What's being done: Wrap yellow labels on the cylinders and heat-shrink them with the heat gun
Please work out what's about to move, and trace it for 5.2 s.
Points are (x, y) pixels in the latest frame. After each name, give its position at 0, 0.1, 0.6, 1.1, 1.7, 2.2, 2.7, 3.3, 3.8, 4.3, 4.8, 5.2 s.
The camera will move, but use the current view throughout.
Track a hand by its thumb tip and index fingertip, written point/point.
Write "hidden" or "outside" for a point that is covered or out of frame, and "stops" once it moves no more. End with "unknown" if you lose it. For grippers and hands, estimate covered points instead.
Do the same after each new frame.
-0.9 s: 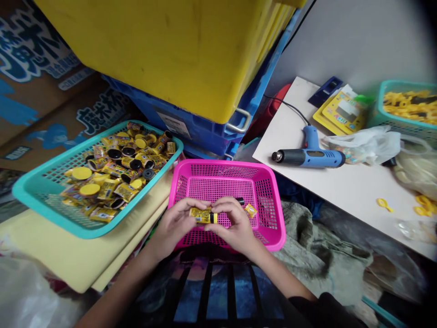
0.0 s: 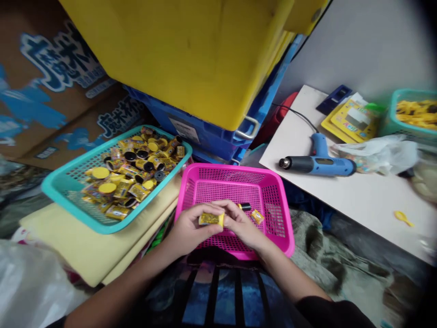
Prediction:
black cylinder with yellow cap: (214, 220) (216, 220) (220, 228) (221, 219) (216, 224) (176, 192) hidden hidden hidden hidden hidden hidden
yellow printed label sleeve: (210, 219) (212, 219) (216, 226) (217, 219) (214, 223) (175, 193) hidden hidden hidden hidden hidden hidden
black cylinder with yellow cap: (244, 207) (244, 207) (244, 207) (244, 207) (244, 207) (243, 207) (281, 203) (257, 211) (247, 209) (236, 206) stops
yellow printed label sleeve: (257, 217) (257, 217) (257, 217) (257, 217) (257, 217) (259, 217) (261, 217) (245, 202) (231, 211) (225, 207) (226, 203) (224, 210)
left hand: (223, 230)/(224, 218) (223, 230)/(223, 215) (227, 239)/(227, 220) (229, 228)/(230, 216) (226, 237)/(229, 221) (186, 189)/(187, 174) (268, 219)/(265, 218) (244, 211)/(238, 205) (219, 212)/(228, 217) (223, 202)/(220, 201) (230, 209)/(221, 204) (222, 202)/(219, 202)
right hand: (223, 222)/(213, 208) (222, 219)/(212, 207) (227, 226)/(213, 214) (232, 219)/(221, 202) (221, 227)/(211, 212) (237, 206)/(239, 204) (286, 192)/(277, 192) (244, 205)/(243, 209) (238, 206)/(228, 209) (225, 203)/(224, 204) (224, 206)/(230, 207) (228, 203)/(230, 211)

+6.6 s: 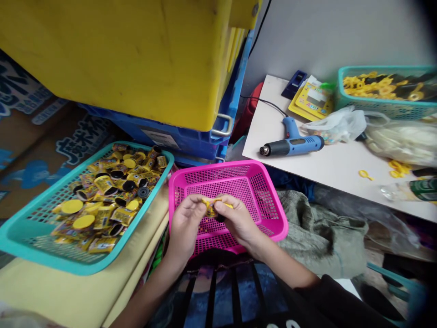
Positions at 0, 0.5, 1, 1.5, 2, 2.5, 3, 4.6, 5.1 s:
black cylinder with yellow cap: (223, 213) (236, 191) (221, 200) (237, 207) (227, 207) (230, 209) (238, 196) (203, 204) (209, 211)
yellow printed label sleeve: (210, 207) (203, 212) (202, 216) (204, 215) (203, 212) (209, 214) (207, 212) (199, 201) hidden
left hand: (210, 203)/(205, 200) (199, 203)/(197, 197) (194, 203)/(197, 201) (197, 204)/(200, 203) (197, 203)/(200, 199) (205, 207)/(209, 201) (197, 201)/(204, 198) (195, 191)/(203, 194) unknown
right hand: (215, 205)/(214, 206) (241, 188)/(233, 176) (229, 199)/(221, 187) (235, 196)/(225, 200) (208, 210)/(214, 211) (215, 211)/(208, 208) (245, 195)/(230, 185) (204, 211)/(210, 188) unknown

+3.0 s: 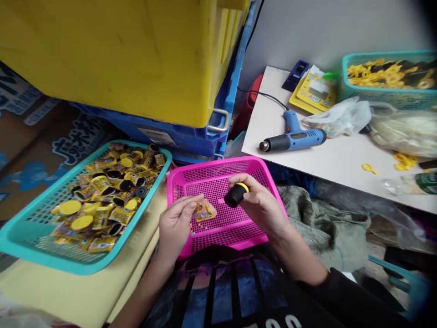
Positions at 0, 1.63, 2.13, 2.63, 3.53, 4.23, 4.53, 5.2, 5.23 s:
black cylinder with yellow cap: (236, 194) (201, 202) (207, 210) (213, 218) (234, 202) (234, 204) (234, 207) (222, 202) (225, 205)
yellow printed label sleeve: (205, 210) (197, 200) hidden hidden (247, 191) (246, 194) (244, 194) (251, 187) (250, 187)
left hand: (195, 200)/(202, 197) (192, 189)/(201, 192) unknown
right hand: (243, 193)/(228, 183) (202, 209)/(208, 187) unknown

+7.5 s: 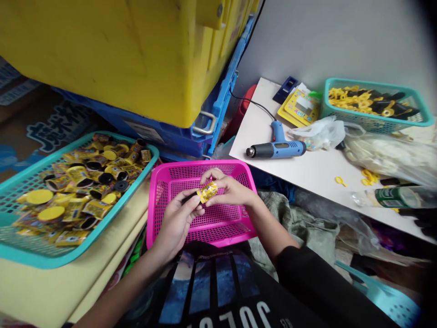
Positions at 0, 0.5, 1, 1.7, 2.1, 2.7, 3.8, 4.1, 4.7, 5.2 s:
black cylinder with yellow cap: (192, 198) (186, 194) (192, 197) (181, 205) (170, 209) (153, 215) (140, 210) (138, 211) (145, 215) (151, 210)
yellow printed label sleeve: (208, 191) (200, 189) (200, 185) (191, 191) (186, 192) (167, 208) (161, 200) (161, 202) (167, 202) (168, 201)
left hand: (201, 196)/(197, 191) (197, 195)/(191, 188) (192, 187)/(200, 185) (180, 189)/(187, 184) (170, 198)/(178, 188) (153, 212)/(160, 201) (145, 210)/(150, 200) (148, 212)/(150, 200) (157, 217)/(155, 199) (155, 206)/(159, 197)
right hand: (207, 209)/(204, 197) (197, 203)/(200, 192) (200, 207)/(190, 184) (178, 221)/(180, 192) (181, 207)/(177, 192) (159, 230)/(169, 186) (158, 214)/(163, 207) (159, 221)/(165, 214) (166, 216)/(167, 204) (167, 217)/(181, 193)

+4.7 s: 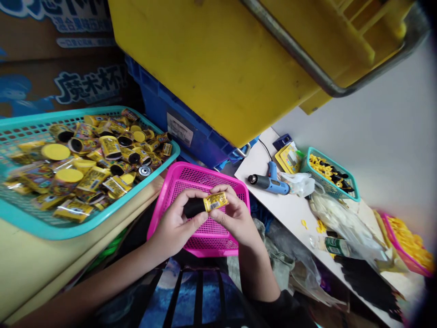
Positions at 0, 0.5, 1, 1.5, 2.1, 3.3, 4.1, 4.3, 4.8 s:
black cylinder with yellow cap: (196, 207) (197, 205) (207, 208) (215, 209) (238, 219) (229, 213) (222, 208) (219, 200) (220, 214)
yellow printed label sleeve: (216, 201) (212, 201) (220, 206) (230, 207) (254, 220) (232, 214) (220, 207) (219, 200) (223, 216)
left hand: (210, 212)/(206, 196) (205, 202)/(203, 195) (206, 204)/(209, 199) (221, 209)/(215, 202) (245, 229)/(244, 218) (232, 217)/(232, 193) (215, 207)/(218, 180) (214, 201)/(213, 174) (217, 219)/(232, 189)
right hand: (210, 214)/(207, 203) (207, 215)/(221, 197) (209, 223)/(211, 200) (220, 223)/(212, 199) (250, 244)/(249, 210) (219, 226)/(218, 206) (214, 219)/(198, 199) (213, 211)/(203, 190) (214, 225)/(213, 203)

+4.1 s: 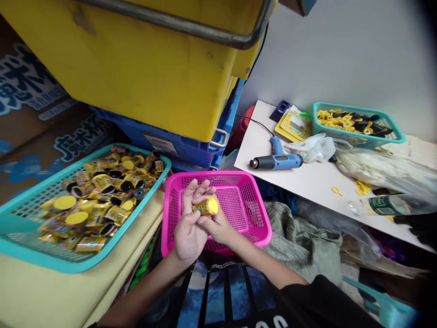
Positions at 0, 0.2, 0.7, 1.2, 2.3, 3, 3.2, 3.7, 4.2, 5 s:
black cylinder with yellow cap: (207, 207) (205, 199) (199, 215) (208, 223) (215, 213) (212, 213) (215, 217) (217, 216) stops
yellow printed label sleeve: (205, 207) (204, 199) (203, 215) (207, 223) (215, 214) (212, 213) (213, 216) (216, 217) (215, 215) (220, 213)
left hand: (197, 209)/(195, 181) (197, 202)/(192, 176) (198, 220)/(198, 187) (204, 228)/(213, 200) (212, 214)/(213, 203) (214, 216)/(211, 206) (211, 217)/(211, 208) (213, 216)/(214, 208) (212, 213)/(212, 206) (210, 210)/(214, 206)
right hand: (196, 221)/(187, 204) (198, 213)/(191, 194) (198, 227)/(194, 205) (201, 229)/(199, 216) (228, 216)/(224, 200) (221, 227)/(222, 215) (227, 232)/(221, 211) (229, 227)/(226, 218) (227, 225)/(224, 215) (224, 227)/(214, 208)

